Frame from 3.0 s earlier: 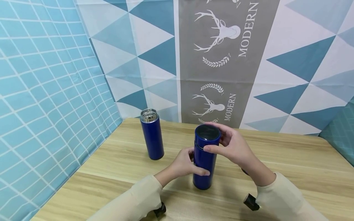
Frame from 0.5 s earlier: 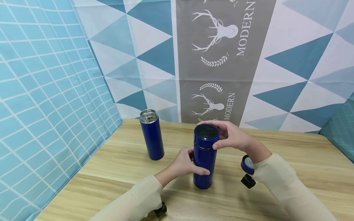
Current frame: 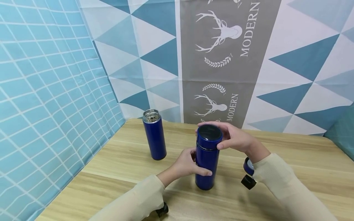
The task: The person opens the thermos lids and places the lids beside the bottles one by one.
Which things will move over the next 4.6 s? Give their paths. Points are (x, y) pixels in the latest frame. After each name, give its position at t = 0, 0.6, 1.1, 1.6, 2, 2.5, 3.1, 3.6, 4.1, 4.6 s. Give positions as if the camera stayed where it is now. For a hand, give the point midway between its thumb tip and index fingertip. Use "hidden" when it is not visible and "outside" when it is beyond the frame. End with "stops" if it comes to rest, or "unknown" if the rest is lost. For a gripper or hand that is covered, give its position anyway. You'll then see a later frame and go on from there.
blue thermos bottle: (206, 166) (207, 167) (207, 168) (207, 167) (206, 167) (206, 168) (206, 166) (196, 149) (190, 135) (188, 132)
blue thermos lid with black top: (210, 136) (210, 136) (209, 137) (209, 137) (209, 137) (209, 138) (213, 127) (234, 123) (242, 132) (237, 144)
left hand: (208, 164) (208, 165) (208, 164) (208, 165) (208, 164) (208, 164) (206, 163) (196, 149) (189, 133) (187, 129)
right hand: (205, 136) (204, 134) (203, 136) (204, 136) (205, 136) (205, 139) (211, 126) (231, 120) (242, 132) (234, 143)

